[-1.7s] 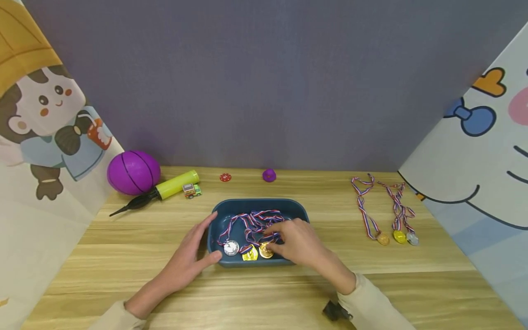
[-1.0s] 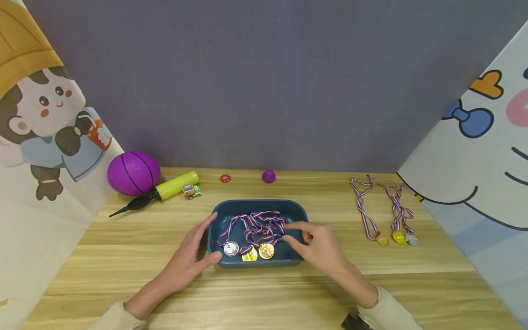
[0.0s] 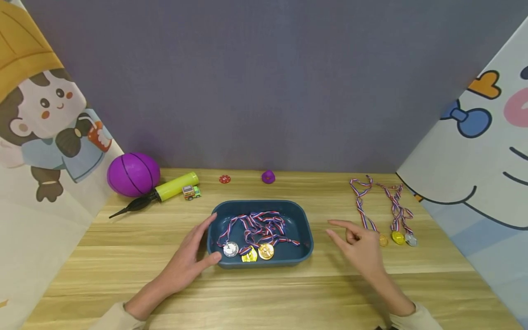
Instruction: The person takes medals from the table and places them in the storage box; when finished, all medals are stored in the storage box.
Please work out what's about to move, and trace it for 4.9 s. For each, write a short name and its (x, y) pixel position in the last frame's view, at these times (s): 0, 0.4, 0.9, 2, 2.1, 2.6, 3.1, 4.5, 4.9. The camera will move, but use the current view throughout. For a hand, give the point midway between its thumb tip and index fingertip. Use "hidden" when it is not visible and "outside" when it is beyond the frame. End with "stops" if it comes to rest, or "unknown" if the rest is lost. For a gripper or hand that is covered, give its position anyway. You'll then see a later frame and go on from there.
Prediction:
bronze medal with striped ribbon: (383, 240) (383, 240) (383, 240) (382, 239) (382, 239) (381, 238) (382, 236) (388, 211) (378, 200)
right hand: (332, 230) (348, 231) (370, 234) (387, 241) (387, 241) (385, 240) (385, 237) (391, 213) (381, 202)

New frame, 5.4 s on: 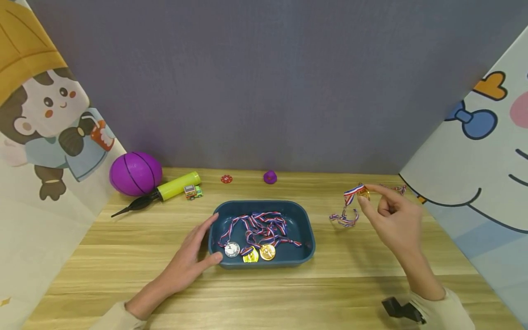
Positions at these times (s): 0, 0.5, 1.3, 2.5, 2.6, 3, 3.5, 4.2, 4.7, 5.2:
bronze medal with striped ribbon: (364, 193) (356, 185) (337, 172) (362, 108) (358, 109) (329, 152) (302, 195) (291, 232) (292, 239) (294, 246)
right hand: (368, 194) (361, 186) (341, 173) (367, 108) (362, 110) (330, 152) (301, 196) (290, 235) (291, 241) (293, 239)

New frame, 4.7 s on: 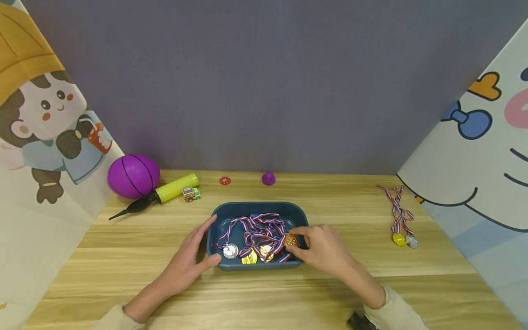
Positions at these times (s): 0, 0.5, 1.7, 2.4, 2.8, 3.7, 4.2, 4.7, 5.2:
right hand: (290, 242) (292, 240) (345, 228) (379, 228) (399, 230) (402, 238) (392, 243) stops

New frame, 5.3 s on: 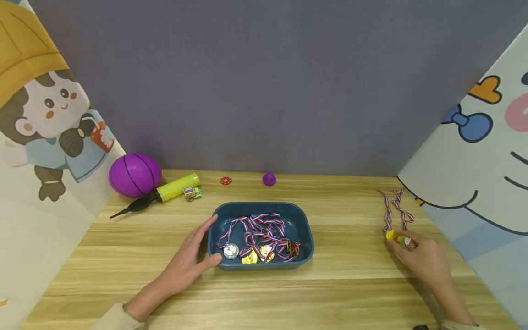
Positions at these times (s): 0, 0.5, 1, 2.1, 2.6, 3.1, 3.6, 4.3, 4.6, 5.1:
gold medal with striped ribbon: (392, 236) (397, 227) (399, 219) (371, 194) (364, 184) (353, 175) (317, 193) (288, 226) (285, 236) (283, 239)
right hand: (397, 240) (404, 229) (404, 221) (376, 196) (368, 186) (358, 178) (320, 195) (289, 229) (285, 238) (283, 242)

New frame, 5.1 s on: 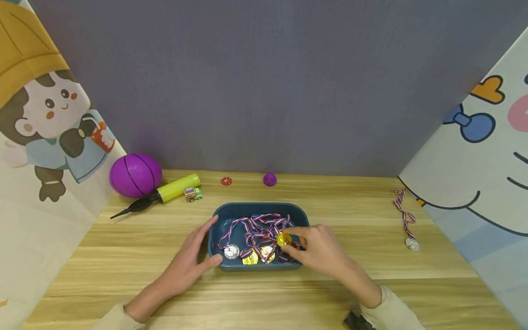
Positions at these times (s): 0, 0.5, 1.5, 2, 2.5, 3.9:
right hand: (283, 242) (287, 241) (323, 235) (342, 232) (366, 233) (417, 239)

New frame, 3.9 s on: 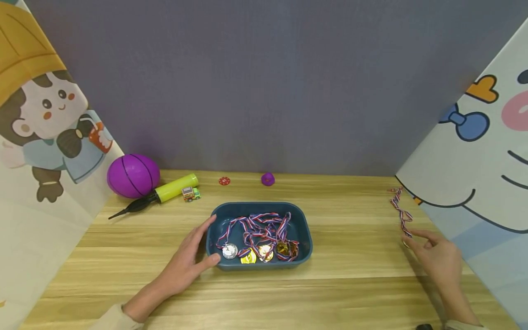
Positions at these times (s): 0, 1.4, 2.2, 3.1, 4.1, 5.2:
silver medal with striped ribbon: (408, 242) (398, 236) (393, 225) (369, 211) (357, 191) (360, 173)
right hand: (413, 237) (405, 240) (398, 229) (372, 214) (360, 193) (366, 176)

